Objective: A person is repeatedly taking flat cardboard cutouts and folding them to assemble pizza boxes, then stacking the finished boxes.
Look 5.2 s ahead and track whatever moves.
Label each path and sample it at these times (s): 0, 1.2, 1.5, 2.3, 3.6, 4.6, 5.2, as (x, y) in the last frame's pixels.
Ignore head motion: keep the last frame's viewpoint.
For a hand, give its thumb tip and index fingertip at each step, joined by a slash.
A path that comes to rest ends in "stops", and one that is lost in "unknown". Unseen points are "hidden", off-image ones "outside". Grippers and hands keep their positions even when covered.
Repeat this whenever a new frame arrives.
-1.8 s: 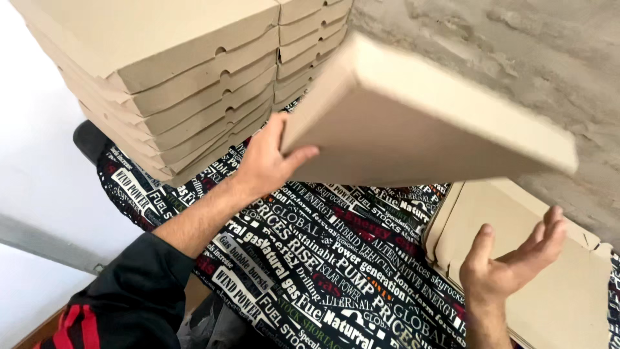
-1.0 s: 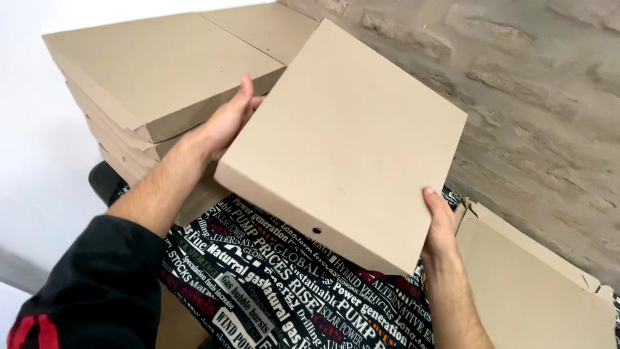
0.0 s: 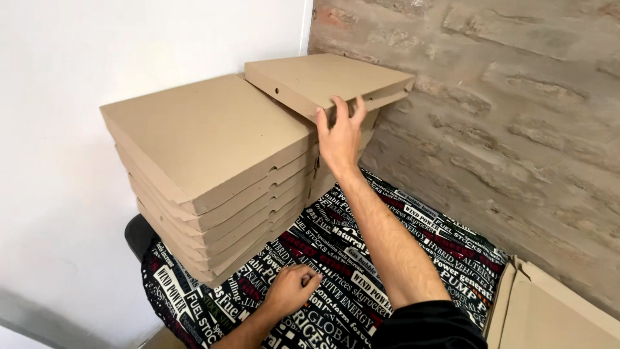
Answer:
fold-up cardboard pizza box: (557, 318) (557, 318) (557, 318) (557, 318) outside (432, 275) (425, 273)
left hand: (320, 275)/(313, 287) (320, 277)/(316, 287) (318, 281)/(318, 282) outside (485, 346)/outside (327, 272)/(331, 269) (328, 271)/(322, 269)
right hand: (319, 111)/(331, 101) (320, 153)/(348, 124) (364, 302)/(384, 258) outside outside (411, 311)/(417, 313) (389, 322)/(394, 317)

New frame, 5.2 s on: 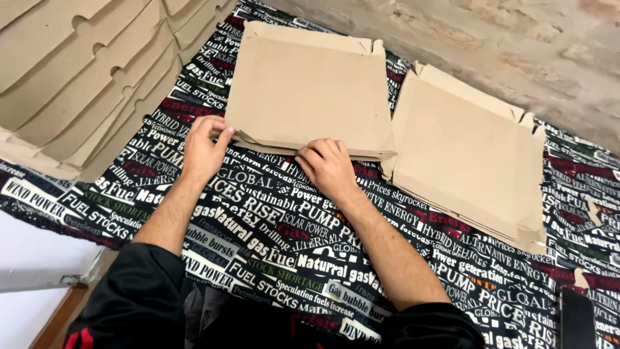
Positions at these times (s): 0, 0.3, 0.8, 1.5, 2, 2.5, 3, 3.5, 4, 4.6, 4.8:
fold-up cardboard pizza box: (312, 91) (310, 90) (316, 92) (322, 89) (321, 89) (321, 88) (325, 88) (295, 99) (309, 84) (302, 79) (308, 83)
left hand: (230, 129)/(223, 129) (232, 129)/(229, 128) (237, 139)/(248, 130) (239, 141)/(241, 139) (250, 139)/(254, 137) (250, 136)/(251, 135) (258, 139)/(258, 138) (233, 130)/(238, 122) (266, 141)/(278, 131) (228, 128)/(226, 118) (232, 125)/(229, 124)
right hand: (297, 156)/(302, 150) (295, 161)/(298, 144) (297, 159)/(302, 145) (317, 137)/(327, 143) (316, 138)/(326, 145) (315, 138)/(325, 145) (309, 145)/(321, 143) (314, 150)/(316, 150) (314, 144)/(310, 129) (333, 137)/(328, 127) (313, 148)/(312, 132)

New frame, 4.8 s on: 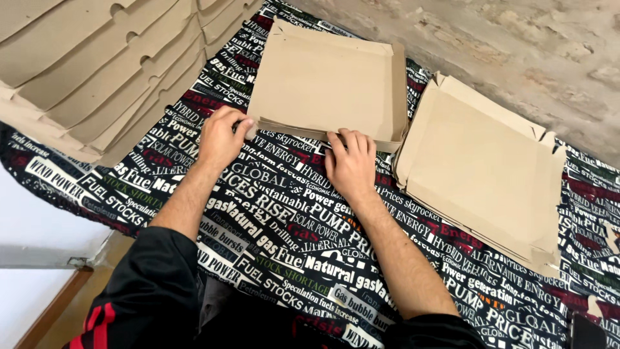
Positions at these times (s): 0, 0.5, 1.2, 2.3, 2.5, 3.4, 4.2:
fold-up cardboard pizza box: (329, 85) (328, 84) (327, 85) (328, 86) (325, 90) (301, 77) (312, 84)
left hand: (251, 122)/(248, 121) (244, 123)/(246, 121) (247, 123)/(246, 119) (240, 125)/(250, 98) (248, 121)/(259, 102) (336, 166)/(350, 153) (232, 139)/(234, 123)
right hand: (329, 150)/(330, 134) (328, 149)/(334, 133) (326, 152)/(332, 133) (348, 147)/(340, 141) (345, 148)/(337, 145) (363, 133)/(363, 122) (360, 136)/(356, 131)

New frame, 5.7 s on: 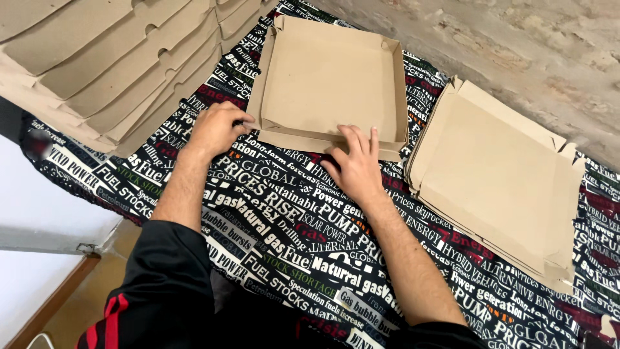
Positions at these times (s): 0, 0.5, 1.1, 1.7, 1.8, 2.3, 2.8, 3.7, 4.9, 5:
fold-up cardboard pizza box: (331, 85) (340, 86) (345, 86) (347, 87) (343, 89) (329, 90) (346, 88) (341, 82) stops
left hand: (247, 131)/(252, 122) (262, 140)/(263, 134) (274, 135)/(273, 130) (280, 125)/(279, 123) (262, 111)/(270, 102) (296, 136)/(295, 134) (294, 118)/(298, 113) (257, 113)/(255, 111) (270, 105)/(270, 104) (263, 102)/(267, 100)
right hand: (323, 160)/(330, 151) (344, 139)/(353, 142) (347, 139)/(356, 143) (345, 141)/(351, 145) (341, 145)/(346, 148) (373, 138)/(375, 130) (342, 154)/(332, 144) (344, 146)/(349, 131) (344, 146)/(349, 138) (344, 146)/(348, 136)

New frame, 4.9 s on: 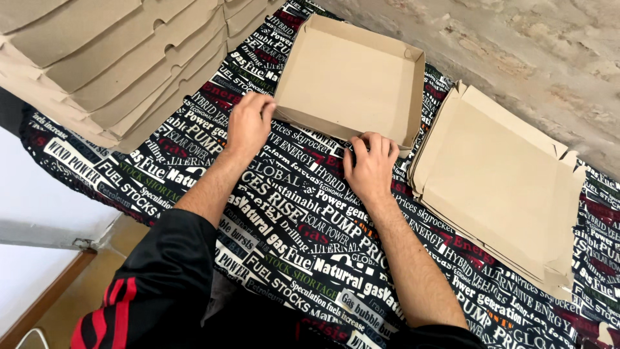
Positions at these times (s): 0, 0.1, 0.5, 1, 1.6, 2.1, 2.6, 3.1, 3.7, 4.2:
fold-up cardboard pizza box: (351, 83) (350, 83) (353, 84) (354, 88) (362, 78) (351, 73) (399, 75) (372, 90) (363, 80) (360, 79)
left hand: (275, 106)/(275, 104) (268, 103)/(272, 101) (270, 113)/(279, 107) (272, 116)/(277, 110) (275, 120)/(278, 110) (300, 122)/(295, 113) (327, 156)/(315, 108) (298, 116)/(294, 93) (290, 104)/(285, 96) (296, 112)/(296, 101)
right hand: (348, 150)/(354, 142) (349, 149)/(353, 139) (356, 136)/(355, 133) (283, 116)/(275, 106) (312, 50)/(307, 53) outside (515, 60)/(512, 62) (457, 133)/(458, 138) (423, 145)/(428, 142) (416, 146)/(419, 131)

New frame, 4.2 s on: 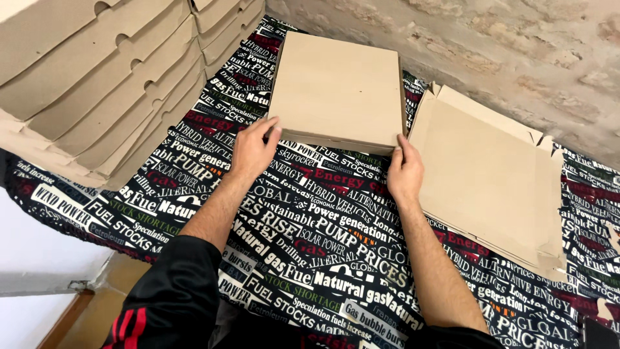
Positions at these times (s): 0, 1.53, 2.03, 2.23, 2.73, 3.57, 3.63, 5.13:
fold-up cardboard pizza box: (337, 91) outside outside outside outside hidden hidden hidden
flat cardboard cutout: (484, 177) (484, 177) (484, 177) (484, 177) (484, 177) (484, 177) (484, 177) (457, 170)
left hand: (279, 130)/(278, 119) outside outside outside (281, 197)/(286, 174) (370, 224)/(372, 219) (370, 224)/(372, 219) (352, 194)/(359, 188)
right hand: (398, 149)/(399, 134) (372, 159)/(370, 158) (371, 161)/(370, 159) (370, 162)/(369, 159) (366, 171)/(369, 168) (411, 209)/(418, 196) (410, 210)/(418, 197) (383, 204)/(385, 204)

